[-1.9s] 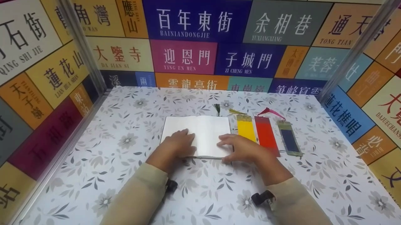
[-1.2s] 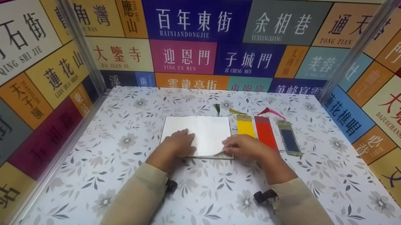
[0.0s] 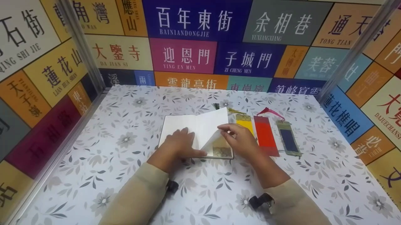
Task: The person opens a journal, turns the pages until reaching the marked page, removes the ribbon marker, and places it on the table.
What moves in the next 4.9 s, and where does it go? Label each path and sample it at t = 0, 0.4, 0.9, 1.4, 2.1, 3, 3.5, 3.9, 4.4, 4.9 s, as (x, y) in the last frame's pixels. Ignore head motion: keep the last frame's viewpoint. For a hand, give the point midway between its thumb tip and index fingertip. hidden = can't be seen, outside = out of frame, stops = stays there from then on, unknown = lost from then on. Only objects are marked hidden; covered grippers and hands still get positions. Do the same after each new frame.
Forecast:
cream bookmark: (221, 146) (221, 146) (221, 146) (221, 146) (221, 146) (221, 146) (218, 137) (219, 138) (223, 137) (224, 137)
left hand: (204, 142) (202, 142) (201, 130) (198, 121) (202, 130) (200, 133) stops
right hand: (223, 128) (223, 126) (219, 132) (218, 139) (219, 140) (222, 130) (218, 128) (216, 128) (222, 128) (233, 123)

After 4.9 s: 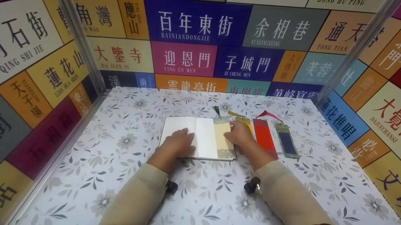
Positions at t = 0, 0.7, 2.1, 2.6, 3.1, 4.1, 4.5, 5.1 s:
cream bookmark: (224, 139) (231, 134) hidden hidden (306, 144) stops
right hand: (232, 125) (242, 121) unknown

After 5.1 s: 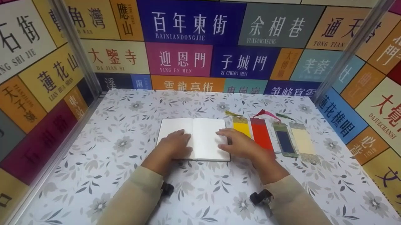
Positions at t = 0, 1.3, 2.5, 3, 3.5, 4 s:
grey journal with white pages: (194, 139) (193, 138) (203, 136) (208, 135) (208, 136) (211, 136)
left hand: (195, 138) (174, 128) (192, 118) (203, 117) (209, 120) (209, 136)
right hand: (221, 138) (222, 145) (221, 142) (207, 112) (208, 113) (220, 123)

